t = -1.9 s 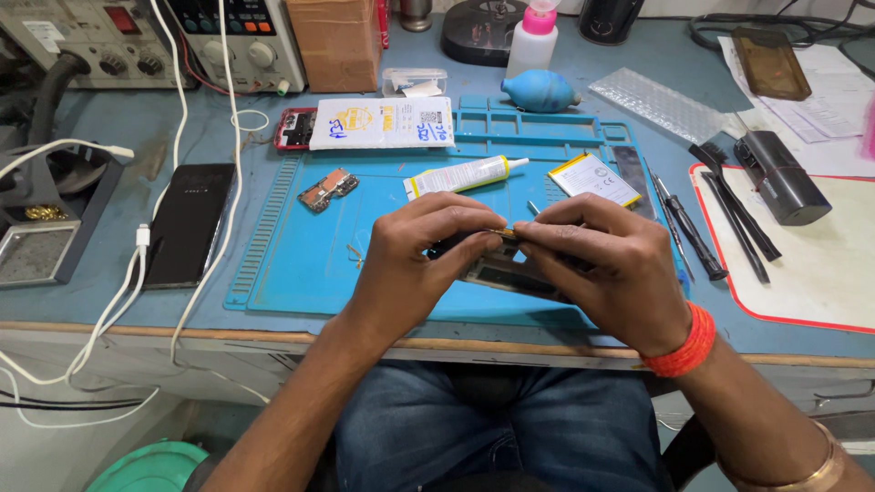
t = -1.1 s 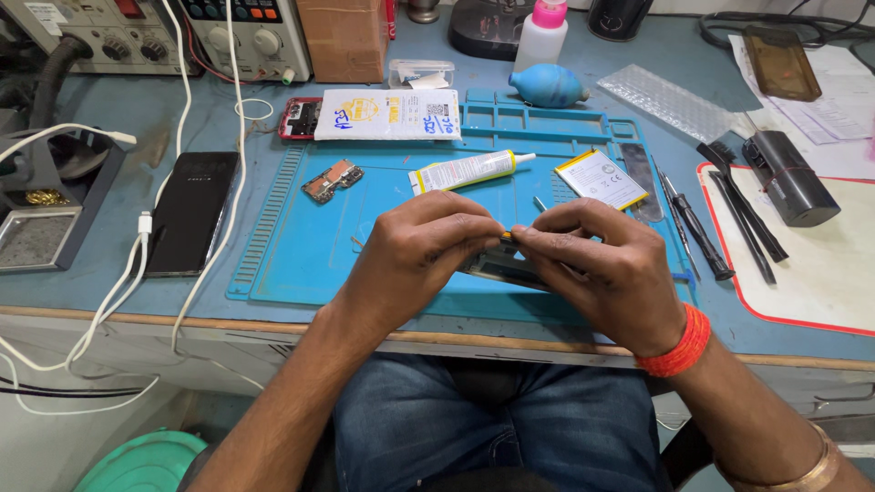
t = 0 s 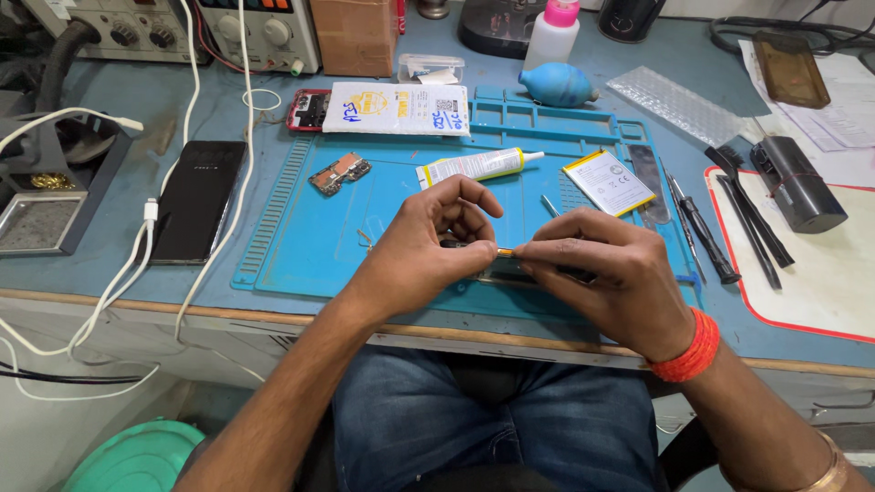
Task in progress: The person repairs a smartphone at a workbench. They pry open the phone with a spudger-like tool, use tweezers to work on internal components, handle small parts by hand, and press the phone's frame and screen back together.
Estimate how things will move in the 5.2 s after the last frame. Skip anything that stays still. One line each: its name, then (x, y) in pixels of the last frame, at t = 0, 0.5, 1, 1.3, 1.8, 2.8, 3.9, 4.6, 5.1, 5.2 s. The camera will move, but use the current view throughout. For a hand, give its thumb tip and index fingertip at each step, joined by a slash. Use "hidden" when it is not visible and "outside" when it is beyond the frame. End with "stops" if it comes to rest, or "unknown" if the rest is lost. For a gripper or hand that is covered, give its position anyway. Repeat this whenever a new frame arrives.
black smartphone frame: (514, 265) (512, 267) (514, 268) (514, 266) (514, 268) (530, 256) (537, 263) stops
left hand: (497, 249)/(497, 219) (494, 249)/(500, 247) (493, 260)/(495, 259) (496, 255)/(496, 256) (491, 257)/(493, 256) (530, 242)/(527, 157) (543, 254)/(542, 147) (549, 247)/(543, 143) stops
right hand: (536, 272)/(522, 251) (537, 278)/(519, 257) (537, 281)/(526, 262) (537, 275)/(524, 258) (531, 276)/(522, 255) (559, 262)/(548, 262) (566, 268)/(560, 266) (569, 270)/(565, 263) stops

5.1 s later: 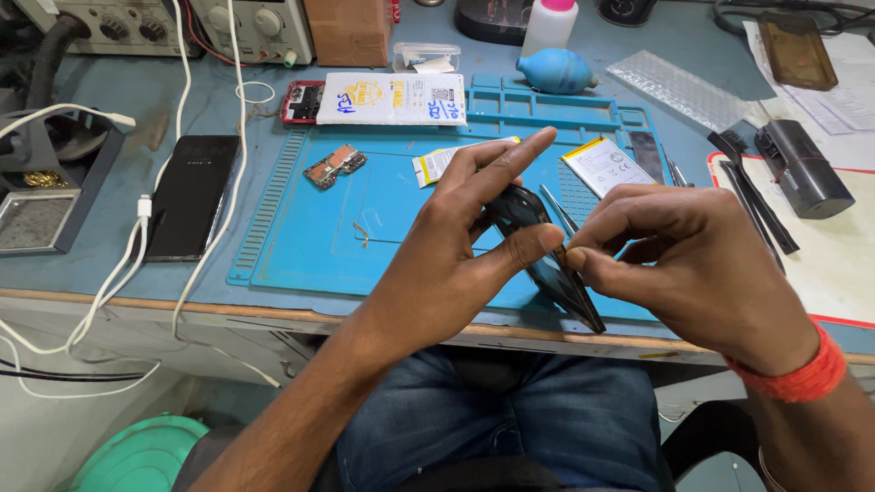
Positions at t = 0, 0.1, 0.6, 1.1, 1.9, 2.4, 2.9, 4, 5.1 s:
black smartphone frame: (545, 261) (545, 261) (545, 260) (547, 260) (551, 251) (542, 237) (543, 242) (531, 244) (537, 252)
left hand: (560, 242)/(549, 131) (559, 243)/(548, 132) (560, 243)/(549, 131) (564, 244)/(553, 132) (568, 226)/(565, 119) (545, 198)/(545, 121) (551, 209)/(550, 126) (545, 247)/(554, 123) (562, 258)/(579, 137)
right hand: (577, 264)/(574, 257) (576, 265)/(573, 257) (578, 263)/(574, 257) (578, 264)/(585, 266) (580, 249)/(579, 250) (581, 246)/(564, 234) (577, 253)/(571, 249) (572, 232)/(562, 231) (580, 243)/(565, 241)

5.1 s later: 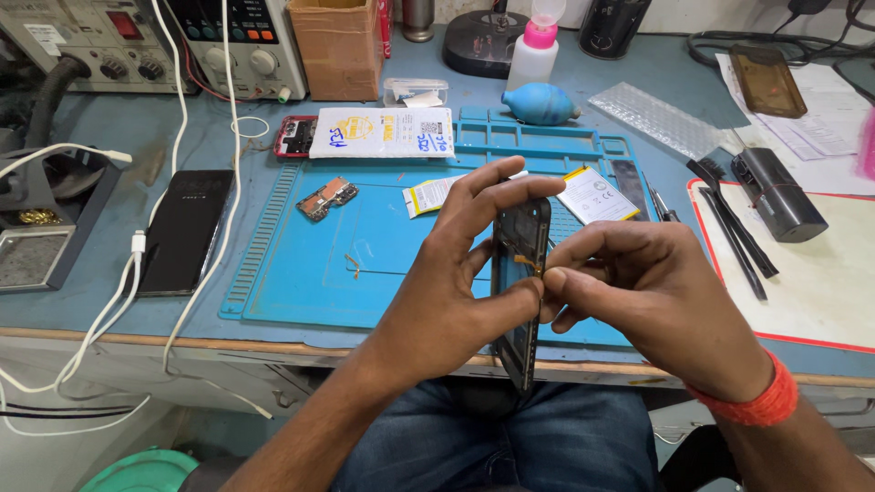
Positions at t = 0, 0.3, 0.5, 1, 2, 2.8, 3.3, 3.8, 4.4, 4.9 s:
black smartphone frame: (520, 290) (516, 286) (517, 288) (518, 270) stops
left hand: (542, 297)/(553, 184) (541, 307)/(559, 179) (538, 308)/(560, 176) (541, 290)/(535, 168) (546, 293)/(555, 185) (541, 290)/(553, 192) (538, 293)/(557, 186) (543, 290)/(558, 177) (545, 288)/(557, 176) (545, 281)/(553, 166)
right hand: (561, 279)/(547, 277) (553, 287)/(542, 282) (558, 277)/(544, 254) (560, 274)/(549, 241) (556, 285)/(559, 277) (554, 284)/(547, 275) (557, 280)/(549, 273) (570, 261)/(558, 265) (570, 265)/(560, 261) (566, 264)/(555, 256)

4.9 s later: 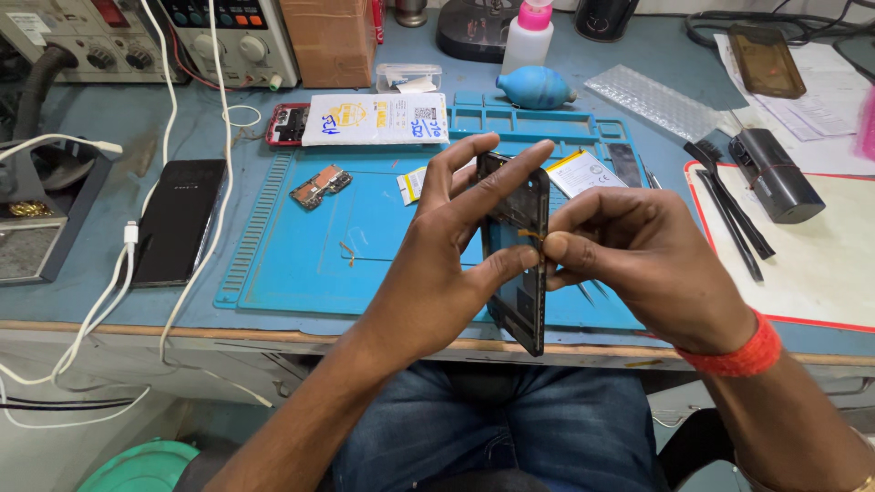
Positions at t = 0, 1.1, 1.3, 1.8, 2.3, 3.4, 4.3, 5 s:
black smartphone frame: (514, 251) (510, 248) (508, 249) (511, 251) (509, 249) (504, 248) (501, 248) (488, 249)
left hand: (540, 262)/(546, 144) (533, 260)/(541, 142) (528, 258)/(531, 142) (535, 262)/(543, 145) (538, 269)/(544, 150) (520, 255)/(529, 135) (530, 265)/(536, 147) (484, 247)/(505, 146)
right hand: (561, 245)/(550, 237) (551, 251)/(545, 239) (550, 249)/(537, 233) (553, 253)/(543, 240) (549, 257)/(539, 243) (539, 260)/(525, 251) (531, 270)/(524, 262) (498, 281)/(500, 268)

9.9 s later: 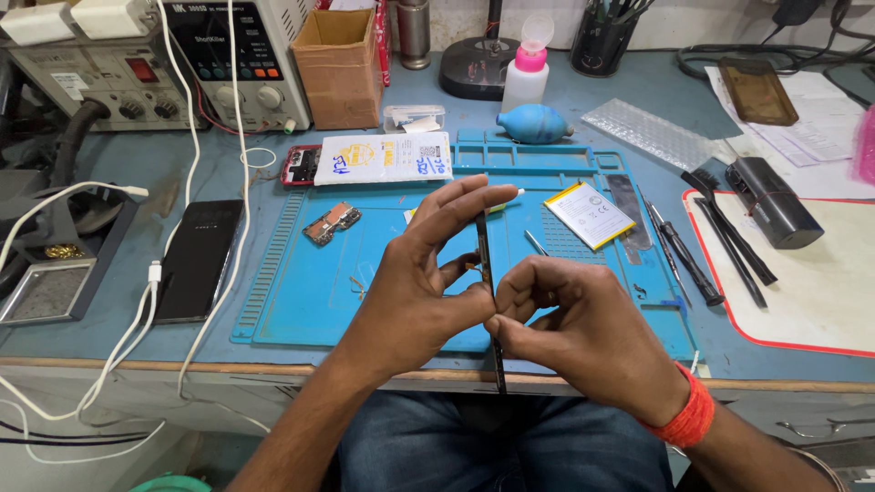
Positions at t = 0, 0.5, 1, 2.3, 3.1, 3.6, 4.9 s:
black smartphone frame: (489, 297) (488, 298) (489, 298) (487, 298) (491, 282) (501, 278) (501, 278)
left hand: (492, 298)/(509, 197) (485, 298)/(502, 191) (477, 293)/(496, 181) (480, 296)/(500, 188) (496, 283)/(488, 187) (510, 270)/(491, 236) (483, 253)/(480, 247)
right hand: (494, 328)/(499, 315) (491, 327)/(498, 317) (491, 325)/(499, 319) (490, 328)/(495, 315) (512, 306)/(516, 290) (521, 285)/(519, 262) (517, 290)/(518, 258)

